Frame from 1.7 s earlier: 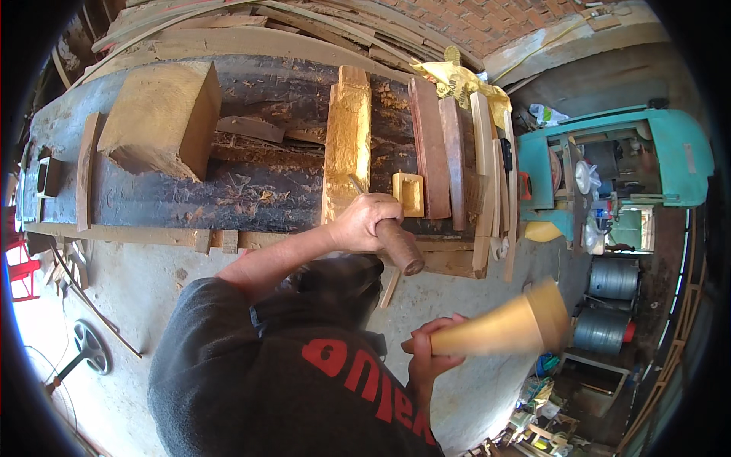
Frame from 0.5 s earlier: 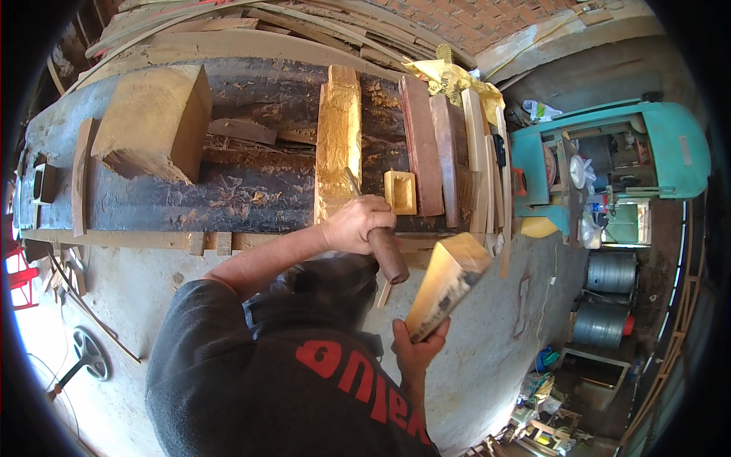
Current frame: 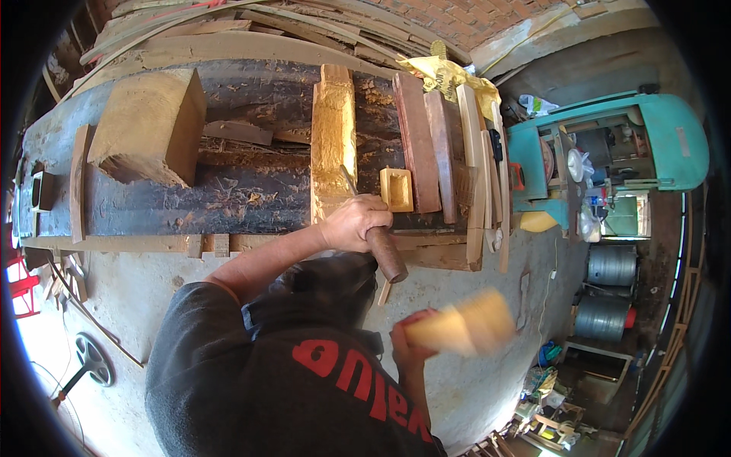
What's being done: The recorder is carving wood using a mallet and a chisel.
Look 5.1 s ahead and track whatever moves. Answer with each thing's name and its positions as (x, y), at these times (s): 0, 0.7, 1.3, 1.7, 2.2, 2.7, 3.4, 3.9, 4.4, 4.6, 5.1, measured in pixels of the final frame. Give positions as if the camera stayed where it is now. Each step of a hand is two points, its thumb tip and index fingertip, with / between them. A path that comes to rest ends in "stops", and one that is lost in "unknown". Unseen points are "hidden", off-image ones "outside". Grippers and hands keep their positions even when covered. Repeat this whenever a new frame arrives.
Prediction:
chisel with brown wooden handle: (375, 233) (377, 217) (367, 234) stops
tapered yellow wooden mallet: (459, 327) (438, 300) (472, 350) (452, 293) (461, 337) (399, 276) (408, 277) (466, 329) (426, 322) (417, 303) (462, 334)
left hand: (385, 243)/(381, 227) (395, 232)/(380, 212) (382, 249)/(374, 228) (383, 251)/(372, 232) (380, 250)/(373, 232) (377, 248)/(374, 232) (385, 244)/(377, 228) (381, 244)/(372, 227) (383, 243)/(371, 231) (386, 240)/(372, 229) (381, 237)/(374, 227)
right hand: (388, 319)/(415, 307) (382, 321)/(404, 313) (389, 333)/(421, 318) (398, 317)/(421, 309) (392, 326)/(419, 319) (371, 309)/(399, 298) (379, 312)/(404, 302) (397, 332)/(422, 325) (380, 333)/(418, 322) (377, 333)/(415, 320) (399, 339)/(428, 334)

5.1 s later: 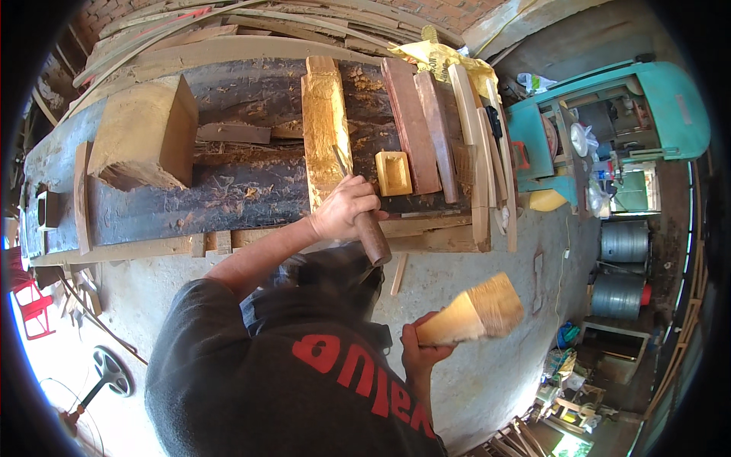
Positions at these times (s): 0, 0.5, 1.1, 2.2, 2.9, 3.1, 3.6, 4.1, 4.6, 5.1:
chisel with brown wooden handle: (363, 217) (366, 211) (366, 210) (365, 213) (370, 214) (368, 210) (370, 206) (368, 200) (364, 188) (362, 171)
tapered yellow wooden mallet: (471, 315) (481, 332) (494, 365) (453, 301) (486, 319) (418, 261) (475, 314) (437, 274) (448, 267) (426, 236)
left hand: (381, 220)/(372, 210) (388, 217)/(372, 206) (387, 217)/(374, 205) (383, 221)/(371, 211) (388, 223)/(379, 211) (383, 218)/(375, 206) (389, 211)/(377, 200) (386, 205)/(376, 194) (388, 192)/(374, 182) (389, 157)/(368, 156)
right hand: (406, 324)/(436, 317) (409, 325)/(426, 323) (406, 335)/(435, 319) (393, 315)/(423, 301) (399, 317)/(427, 303) (388, 299)/(412, 288) (401, 320)/(435, 306) (386, 300)/(412, 286) (398, 303)/(426, 292) (388, 278)/(421, 258)

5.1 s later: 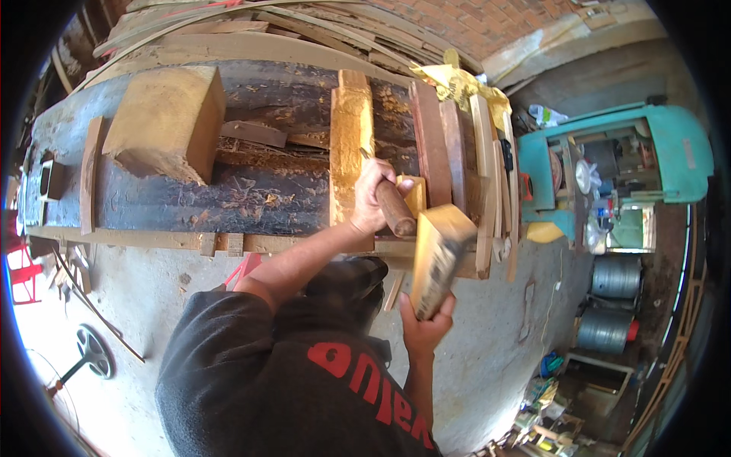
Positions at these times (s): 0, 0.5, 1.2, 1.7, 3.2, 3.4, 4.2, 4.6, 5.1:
chisel with brown wooden handle: (385, 192) (390, 205) (393, 174) (378, 191) (369, 201) (371, 208) (364, 213) (296, 118) (398, 192)
tapered yellow wooden mallet: (437, 260) (489, 291) (433, 257) (450, 291) (391, 261) (403, 330) (402, 275) (406, 287) (426, 296)
left hand: (412, 182)/(393, 179) (419, 202)/(402, 196) (412, 187)/(399, 172) (402, 191)/(384, 182) (383, 204)/(378, 195) (383, 203)/(379, 195) (382, 215)/(377, 204) (313, 96)/(305, 103) (413, 202)/(410, 180)
right hand: (398, 297)/(430, 280) (428, 324)/(460, 308) (399, 295)/(417, 285) (405, 327)/(426, 314) (368, 296)/(388, 284) (364, 295)/(381, 287) (374, 295)/(393, 285) (377, 306)/(394, 298) (383, 310)/(403, 303)

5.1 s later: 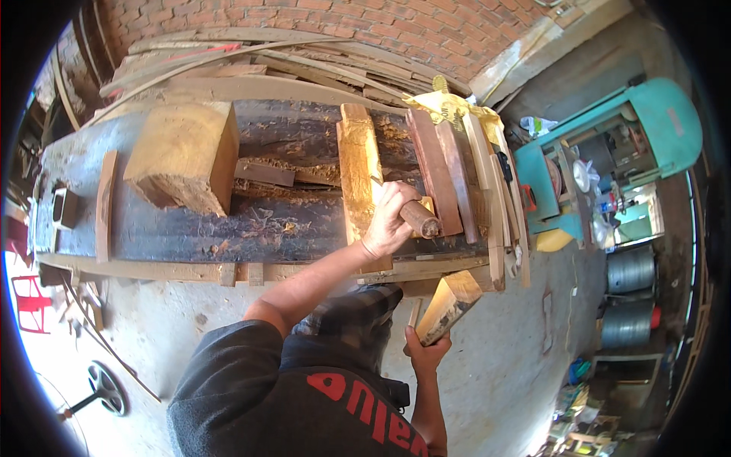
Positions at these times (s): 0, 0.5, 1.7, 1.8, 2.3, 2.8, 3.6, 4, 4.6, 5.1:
chisel with brown wooden handle: (409, 209) (416, 188) (419, 181) (420, 180) (424, 235) (403, 247) (397, 253) (394, 250) (400, 254) (393, 255)
tapered yellow wooden mallet: (447, 308) (453, 240) (466, 223) (472, 220) (477, 283) (440, 298) (444, 305) (461, 330) (469, 346) (447, 313)
left hand: (424, 217)/(418, 197) (426, 188)/(420, 173) (422, 186)/(423, 171) (422, 185)/(424, 172) (439, 242)/(428, 231) (420, 260)/(407, 246) (401, 261)/(404, 251) (408, 265)/(399, 250) (408, 266)/(403, 252) (399, 266)/(398, 253)
right hand: (407, 328)/(426, 319) (422, 288)/(448, 273) (434, 266)/(467, 245) (435, 261)/(465, 240) (444, 309)/(457, 297) (412, 337)/(428, 325) (405, 331)/(424, 323) (409, 334)/(429, 326) (417, 349)/(444, 334) (405, 339)/(426, 326)

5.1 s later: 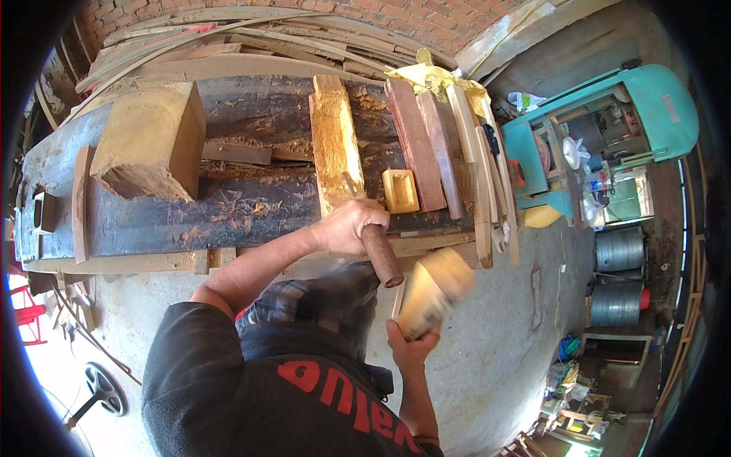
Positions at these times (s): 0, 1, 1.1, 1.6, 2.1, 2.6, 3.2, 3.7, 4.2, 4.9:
chisel with brown wooden handle: (371, 234) (366, 234) (367, 235) (367, 232) (365, 219) (370, 228) (370, 227) (370, 233) (377, 229) (385, 256)
tapered yellow wooden mallet: (431, 295) (484, 378) (468, 359) (422, 282) (465, 292) (439, 296) (421, 281) (460, 353) (423, 287) (470, 316)
left hand: (378, 245)/(376, 232) (377, 250)/(372, 234) (377, 250)/(372, 234) (381, 247)/(371, 230) (384, 235)/(368, 217) (396, 241)/(379, 224) (380, 238)/(373, 224) (382, 244)/(373, 229) (382, 237)/(382, 223) (391, 266)/(392, 249)
right hand: (386, 323)/(409, 310) (398, 346)/(430, 326) (391, 343)/(420, 323) (385, 319)/(410, 304) (410, 329)/(443, 308) (398, 330)/(428, 315) (386, 328)/(428, 305) (384, 334)/(412, 318) (388, 317)/(416, 299) (408, 336)/(439, 313)

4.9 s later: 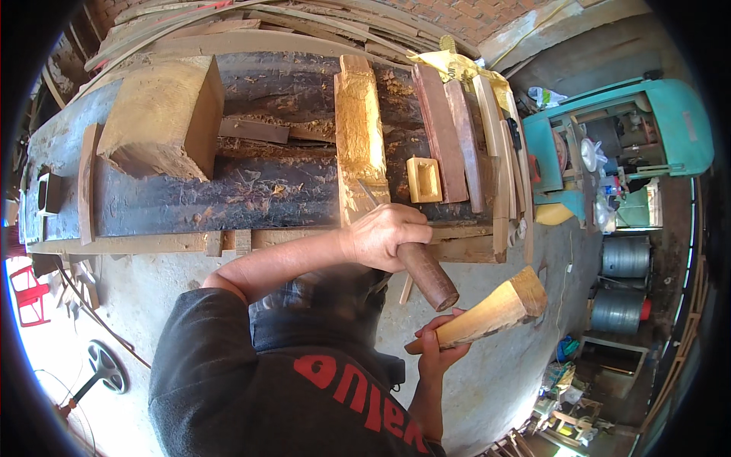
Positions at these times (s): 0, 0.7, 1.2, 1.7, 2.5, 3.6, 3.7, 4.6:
chisel with brown wooden handle: (408, 249) (423, 234) (415, 245) (422, 245) (420, 238) (413, 186) (414, 189) (422, 190)
tapered yellow wooden mallet: (487, 314) (468, 310) (516, 390) (461, 311) (478, 306) (477, 247) (501, 254) (570, 344)
left hand: (412, 259)/(416, 242) (426, 247)/(423, 231) (417, 254)/(421, 240) (417, 250)/(422, 237) (433, 249)/(427, 232) (444, 187)/(419, 180) (443, 188)/(418, 181) (449, 179)/(423, 175)
right hand: (425, 330)/(455, 309) (406, 334)/(443, 316) (420, 347)/(462, 335) (414, 346)/(441, 317) (430, 327)/(466, 311) (447, 303)/(491, 281) (446, 294)/(488, 275) (467, 304)/(506, 285)

